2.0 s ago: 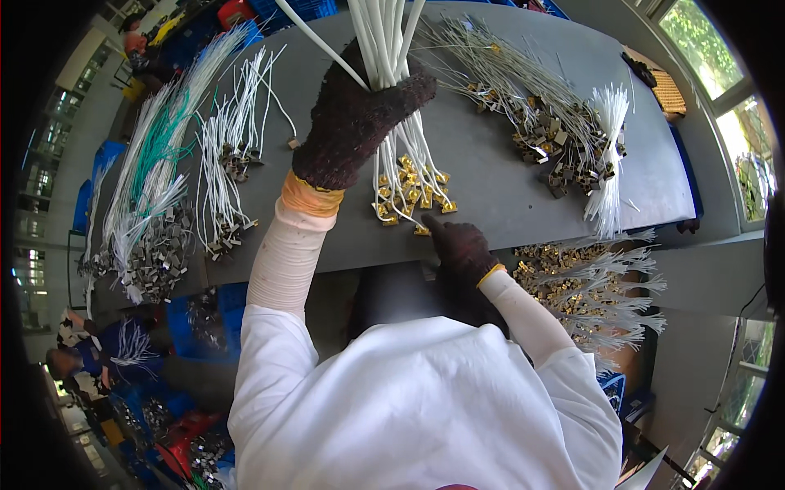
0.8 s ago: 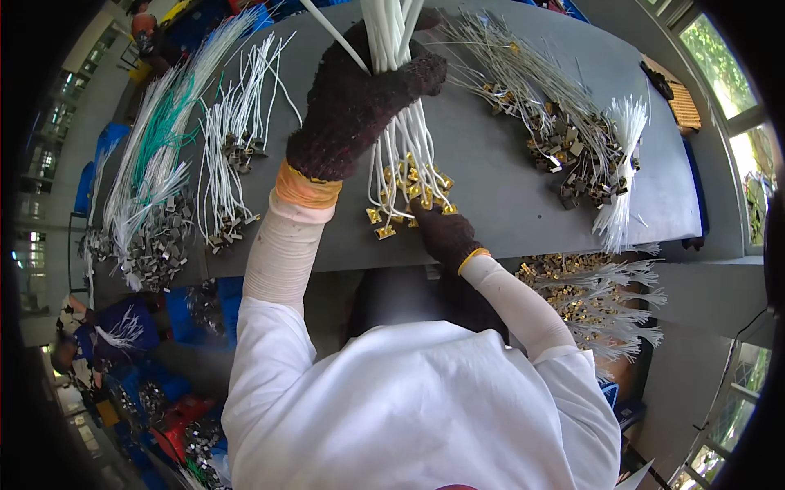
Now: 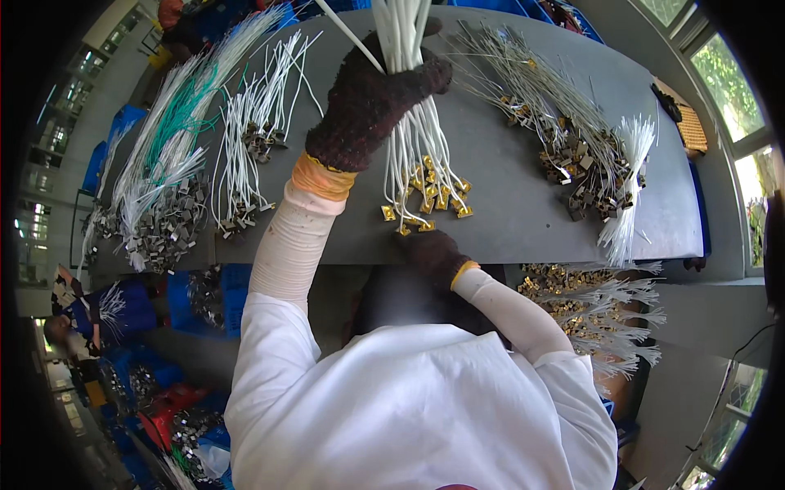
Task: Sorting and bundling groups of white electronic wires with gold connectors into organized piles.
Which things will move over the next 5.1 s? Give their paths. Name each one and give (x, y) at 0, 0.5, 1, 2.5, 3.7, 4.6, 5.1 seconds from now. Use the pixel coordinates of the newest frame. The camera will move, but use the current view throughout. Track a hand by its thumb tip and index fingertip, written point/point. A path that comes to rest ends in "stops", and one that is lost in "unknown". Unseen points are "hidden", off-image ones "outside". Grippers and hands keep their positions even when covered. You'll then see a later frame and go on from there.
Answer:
bundle of white wires with gold connectors: (408, 98) (414, 101) (421, 94) (459, 103) (454, 92) (447, 93) (419, 96)
left hand: (451, 77)/(437, 42) (448, 85)/(441, 39) (453, 84)/(458, 52) (397, 110)/(384, 84) (417, 174)/(401, 161) (415, 169)/(394, 149) (388, 186)/(378, 155)
right hand: (412, 250)/(399, 235) (420, 209)/(411, 199) (433, 228)/(428, 216) (428, 107)/(427, 53) (418, 103)/(409, 75) (411, 95)/(404, 75) (384, 100)/(374, 82)

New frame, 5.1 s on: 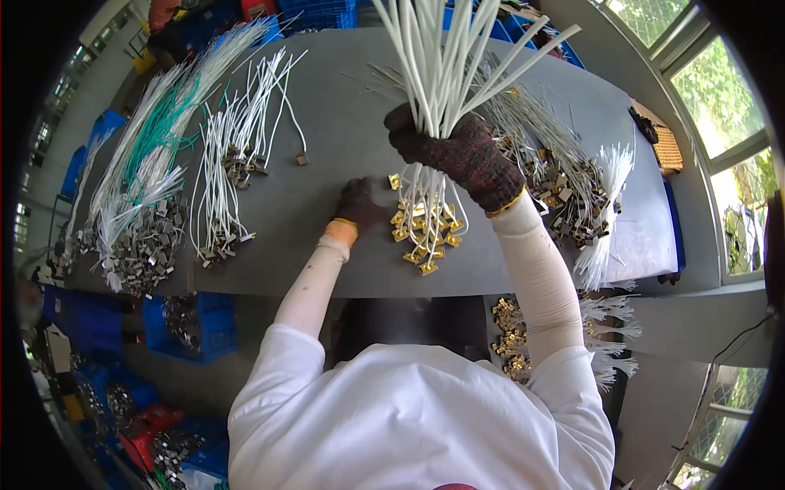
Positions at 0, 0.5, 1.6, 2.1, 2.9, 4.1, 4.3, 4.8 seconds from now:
bundle of white wires with gold connectors: (433, 141) (432, 147) (454, 179) (451, 169) (447, 175) (445, 146) (453, 142) (450, 139)
left hand: (380, 212)/(373, 181) (445, 166)/(458, 144) (479, 185)/(476, 142) (483, 174)/(469, 157) (481, 181)/(467, 162) (481, 149)/(484, 128) (502, 131)/(495, 136) (505, 152)/(499, 134)
right hand: (400, 142)/(391, 120) (398, 161)/(415, 89) (459, 259)/(457, 245) (454, 260)/(450, 246) (434, 282)/(429, 258) (455, 229)/(504, 194) (414, 179)/(459, 130) (430, 193)/(435, 180)

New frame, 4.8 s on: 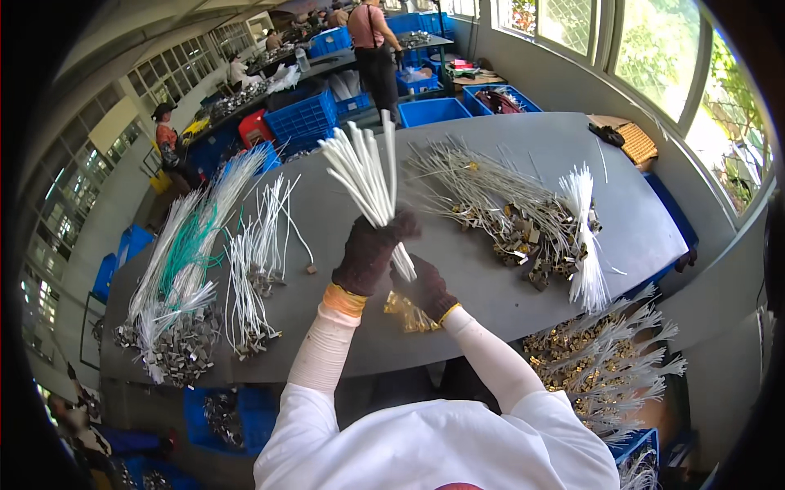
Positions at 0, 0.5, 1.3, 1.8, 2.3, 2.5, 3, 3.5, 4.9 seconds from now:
bundle of white wires with gold connectors: (385, 229) (383, 235) (381, 250) (385, 247) (386, 243) (395, 241) (393, 232) (387, 237) (395, 246)
single white zip tie: hidden hidden hidden hidden (523, 97) (421, 218) (401, 250) (377, 291) hidden
left hand: (410, 223)/(406, 212) (399, 217)/(405, 220) (381, 224)/(387, 229) (393, 226)/(398, 230) (412, 228)/(411, 220) (419, 233)/(410, 229) (417, 239)/(407, 228) (408, 245)/(403, 231) (409, 244)/(411, 233)
right hand: (394, 276)/(397, 265) (417, 283)/(432, 254) (596, 239)/(597, 237) (608, 172)/(608, 174) (523, 151)/(514, 137) (443, 217)/(435, 211) (427, 229)/(424, 229) (405, 304)/(398, 291) (413, 241)/(410, 233)

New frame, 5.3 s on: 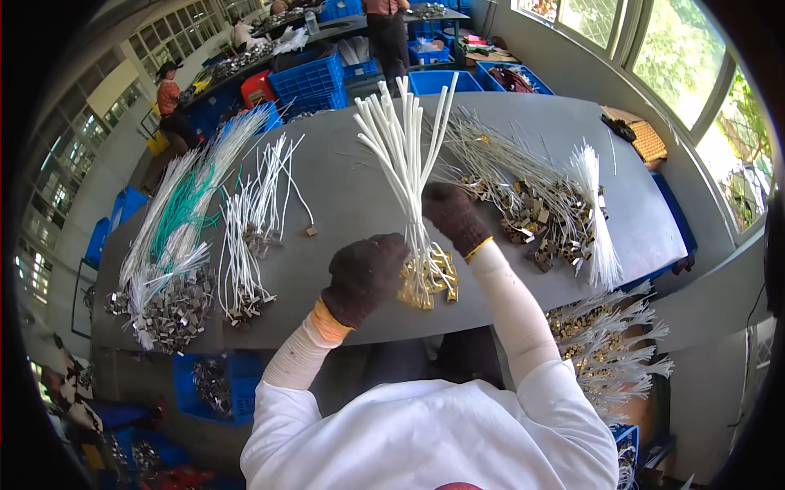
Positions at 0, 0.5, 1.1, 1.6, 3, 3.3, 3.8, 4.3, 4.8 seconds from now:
bundle of white wires with gold connectors: (413, 214) (407, 209) (409, 218) (412, 213) (422, 215) (405, 224) (393, 223) (392, 220) (386, 219)
single white zip tie: hidden (433, 227) hidden hidden hidden hidden hidden (391, 256) (385, 245)
left hand: (401, 255)/(399, 246) (425, 245)/(429, 225) (416, 245)/(418, 236) (412, 245)/(416, 232) (430, 267)/(430, 254) (406, 263)/(408, 252) (405, 253)/(407, 246) (391, 245)/(389, 228) (394, 248)/(382, 232)
right hand: (417, 202)/(415, 200) (443, 234)/(441, 231) (432, 246)/(431, 237) (433, 242)/(437, 236) (426, 196)/(419, 184) (433, 189)/(431, 193) (423, 254)/(396, 234) (414, 245)/(405, 237) (405, 242)/(401, 233)

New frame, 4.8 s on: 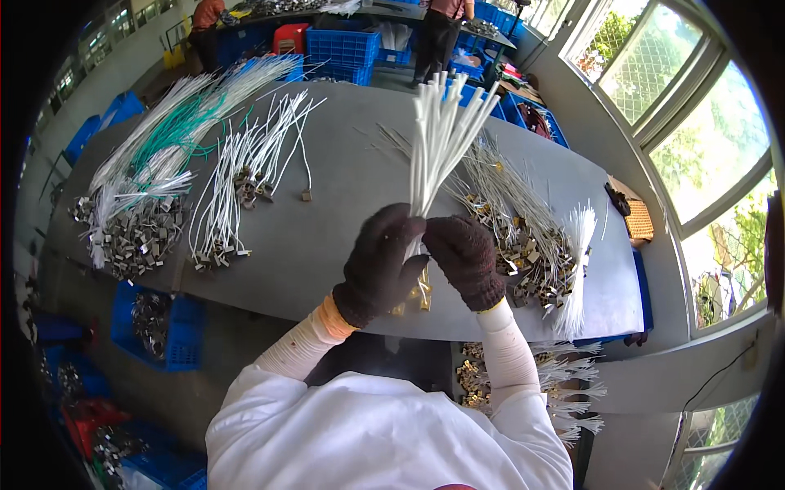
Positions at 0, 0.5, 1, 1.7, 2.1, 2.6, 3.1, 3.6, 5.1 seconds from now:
bundle of white wires with gold connectors: (420, 212) (424, 223) (424, 224) (425, 221) (420, 223) (422, 226) (417, 222) (571, 340) hidden
single white zip tie: (409, 236) (407, 224) (406, 211) (409, 210) (405, 210) (417, 221) (427, 232) hidden hidden
left hand: (418, 243)/(418, 224) (413, 242)/(413, 232) (417, 243)/(417, 230) (420, 238)/(418, 227) (423, 245)/(419, 231) (413, 244)/(412, 236) (415, 260)/(408, 209) (542, 355)/(546, 342) (432, 302)/(443, 281)
right hand: (427, 240)/(426, 229) (428, 235)/(421, 231) (428, 247)/(425, 236) (434, 244)/(429, 232) (434, 238)/(425, 234) (437, 238)/(434, 228) (451, 231)/(466, 188) (656, 325)/(668, 284) (446, 413)/(445, 410)

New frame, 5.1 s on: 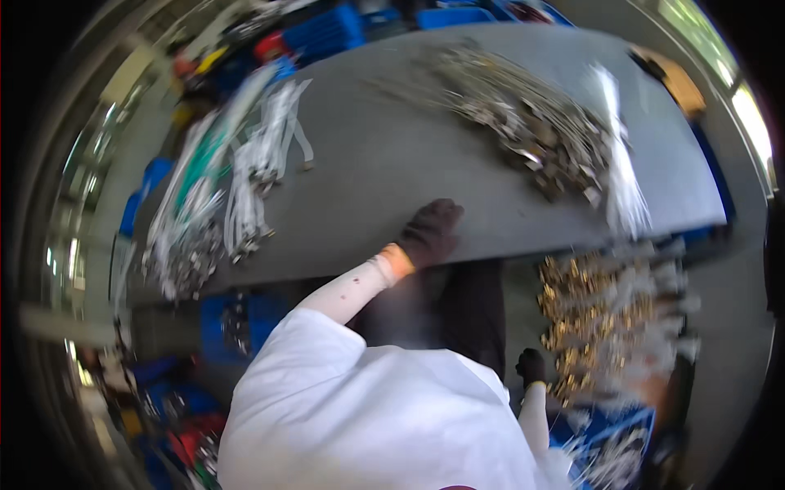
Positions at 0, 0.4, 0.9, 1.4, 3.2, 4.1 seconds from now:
bunch of short white wires with dark metal connectors: (277, 132) (277, 132) (286, 139) (290, 140) (331, 122) (377, 159)
left hand: (447, 228)/(448, 201) (296, 178)/(282, 170) (316, 147)/(304, 146) (307, 135)/(291, 136) (299, 172)/(298, 163) (279, 166)/(276, 163)
right hand: (520, 356)/(519, 353) (488, 268)/(484, 260) (430, 239)/(424, 237) (432, 236)/(427, 233) (315, 149)/(333, 119) (387, 170)/(395, 162)

